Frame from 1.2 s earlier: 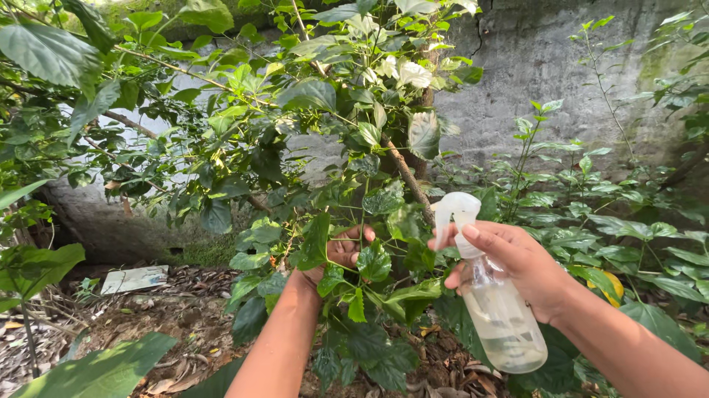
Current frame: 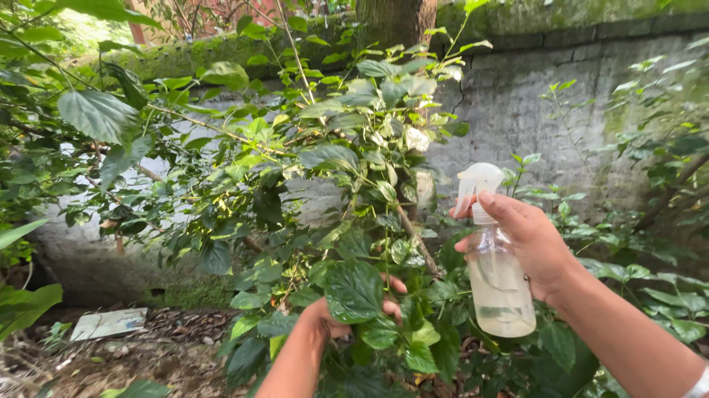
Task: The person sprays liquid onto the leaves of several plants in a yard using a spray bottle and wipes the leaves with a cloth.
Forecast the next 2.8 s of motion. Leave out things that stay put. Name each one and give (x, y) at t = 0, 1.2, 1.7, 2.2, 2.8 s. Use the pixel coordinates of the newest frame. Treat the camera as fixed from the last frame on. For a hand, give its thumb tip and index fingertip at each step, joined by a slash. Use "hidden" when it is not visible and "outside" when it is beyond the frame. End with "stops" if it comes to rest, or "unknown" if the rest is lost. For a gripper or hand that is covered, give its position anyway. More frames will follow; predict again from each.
clear spray bottle with white trigger: (496, 263) (491, 279) (549, 303) (627, 381) outside
left hand: (389, 311)/(400, 292) (461, 269)/(467, 255) (428, 233)/(452, 231) (371, 230)/(375, 221) (516, 279)/(541, 294)
right hand: (488, 197)/(464, 215) (460, 218)/(457, 238) (533, 239)/(523, 235) (652, 312)/(619, 301) outside

